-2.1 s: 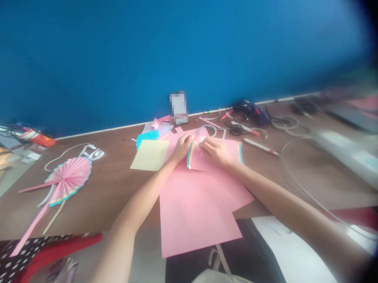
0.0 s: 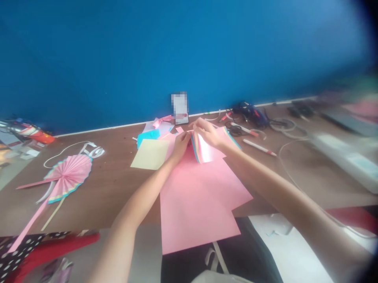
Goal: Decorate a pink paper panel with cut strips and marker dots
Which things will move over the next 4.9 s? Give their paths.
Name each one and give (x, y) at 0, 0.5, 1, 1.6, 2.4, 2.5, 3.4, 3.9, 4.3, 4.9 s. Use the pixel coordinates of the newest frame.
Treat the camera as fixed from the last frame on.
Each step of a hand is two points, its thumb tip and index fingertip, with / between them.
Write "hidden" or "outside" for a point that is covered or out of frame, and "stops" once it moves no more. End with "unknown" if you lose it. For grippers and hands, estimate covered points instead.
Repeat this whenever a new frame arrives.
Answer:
pink paper panel with blue and yellow striped edges: (211, 147) (205, 145) (203, 145) (205, 144) (207, 143) (207, 143) (207, 144) (207, 144) (208, 143) (214, 139)
right hand: (196, 127)/(195, 129) (189, 126)/(190, 128) (187, 125)/(189, 127) (189, 125)/(190, 128) (194, 121)/(195, 122) (194, 120)/(195, 120) (195, 121)/(195, 120) (194, 120)/(195, 120) (193, 123)/(192, 115) (203, 114)/(202, 108)

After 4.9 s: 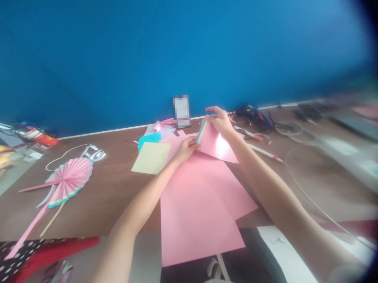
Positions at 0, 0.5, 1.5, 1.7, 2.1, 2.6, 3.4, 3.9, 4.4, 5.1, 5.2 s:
pink paper panel with blue and yellow striped edges: (216, 143) (216, 148) (216, 160) (215, 162) (216, 164) (218, 162) (213, 165) (214, 166) (214, 167) (216, 170) (216, 170)
black-handled scissors: (243, 135) (243, 135) (243, 135) (243, 135) (238, 129) (226, 134) (221, 143) (220, 146) (218, 146) (215, 144) (215, 144)
left hand: (201, 144)/(201, 138) (197, 142)/(203, 141) (197, 140)/(195, 145) (198, 141)/(198, 144) (200, 144)/(200, 141) (198, 142)/(198, 142) (198, 141)/(198, 142) (199, 141)/(198, 145) (199, 141)/(199, 145) stops
right hand: (205, 117)/(204, 111) (201, 124)/(202, 121) (242, 136)/(232, 131) (241, 135)/(233, 128) (242, 134)/(238, 125) (221, 144)/(218, 134) (225, 153)/(220, 147) (223, 153)/(219, 148) (223, 154)/(219, 149) (219, 150)/(215, 143) (217, 152)/(213, 143)

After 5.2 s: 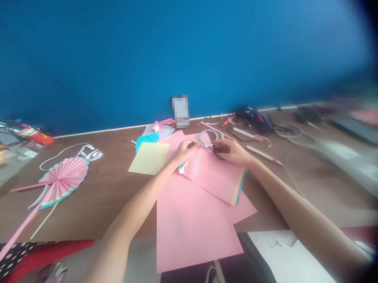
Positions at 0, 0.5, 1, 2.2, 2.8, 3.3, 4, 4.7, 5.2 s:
pink paper panel with blue and yellow striped edges: (214, 173) (208, 174) (219, 180) (211, 179) (214, 172) (217, 164) (220, 180) (225, 183) (226, 176)
black-handled scissors: (213, 147) (214, 151) (217, 146) (214, 152) (218, 146) (223, 144) (220, 147) (221, 144) (226, 140)
left hand: (199, 145)/(199, 147) (194, 144)/(196, 141) (196, 154)/(200, 144) (200, 154)/(195, 155) (196, 142)/(200, 145) (198, 144)/(196, 147) (205, 152)/(205, 154) (204, 158)/(204, 158) (203, 153)/(201, 156)
right hand: (216, 154)/(211, 145) (217, 157)/(213, 150) (218, 150)/(217, 145) (218, 160)/(210, 146) (216, 157)/(212, 146) (222, 148)/(220, 140) (220, 153)/(217, 145) (218, 149)/(217, 141) (222, 146)/(224, 138)

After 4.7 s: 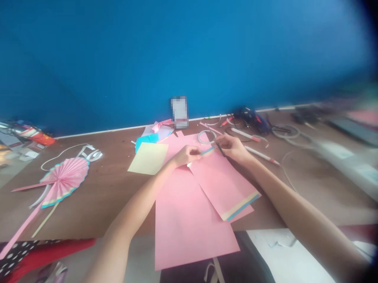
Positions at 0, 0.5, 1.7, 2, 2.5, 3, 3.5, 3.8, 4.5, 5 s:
pink paper panel with blue and yellow striped edges: (223, 182) (224, 175) (210, 185) (209, 180) (223, 188) (218, 173) stops
left hand: (203, 157)/(202, 157) (202, 153)/(199, 156) (201, 152)/(200, 155) (197, 146)/(200, 147) (199, 155)/(201, 154) (193, 142)/(192, 146) (194, 142)/(194, 145) (194, 143)/(194, 145) (194, 143)/(194, 147) (194, 142)/(193, 148)
right hand: (216, 149)/(215, 141) (220, 145)/(222, 138) (218, 151)/(216, 142) (218, 153)/(215, 144) (218, 154)/(214, 144) (217, 152)/(214, 147) (216, 159)/(211, 154) stops

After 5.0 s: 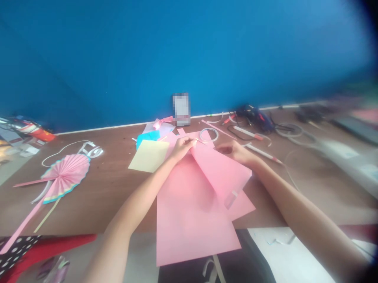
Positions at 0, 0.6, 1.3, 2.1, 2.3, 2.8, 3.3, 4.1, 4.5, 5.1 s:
pink paper panel with blue and yellow striped edges: (222, 171) (220, 171) (221, 170) (190, 173) (190, 172) (194, 172) (198, 168) (205, 164) (207, 164) (201, 162)
black-handled scissors: (220, 149) (220, 148) (218, 142) (224, 136) (223, 139) hidden hidden hidden hidden hidden
left hand: (196, 140)/(195, 146) (196, 140)/(195, 144) (196, 139)/(198, 140) (188, 141)/(183, 142) (187, 141)/(182, 142) (189, 140)/(183, 144) (192, 137)/(194, 134) (189, 134)/(196, 135) (192, 136)/(196, 139) unknown
right hand: (218, 158)/(213, 154) (217, 158)/(212, 152) (217, 148)/(214, 143) (226, 141)/(224, 135) (228, 141)/(224, 139) (217, 145)/(213, 142) (218, 144)/(214, 144) (222, 140)/(219, 134) (223, 138)/(220, 134) (225, 136)/(221, 141)

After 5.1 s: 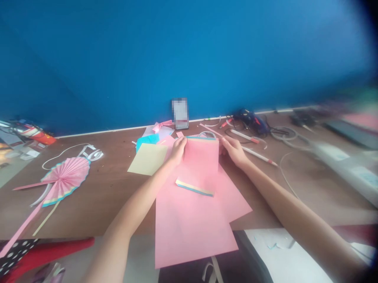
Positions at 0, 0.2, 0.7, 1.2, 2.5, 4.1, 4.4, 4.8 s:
pink paper panel with blue and yellow striped edges: (199, 165) (198, 164) (201, 166) (205, 169) (211, 165) (217, 181) stops
white marker with red cap: (260, 156) (260, 156) (260, 156) (260, 156) (260, 156) (246, 129) (228, 139) (208, 149)
right hand: (221, 139)/(218, 144) (216, 147)/(215, 145) stops

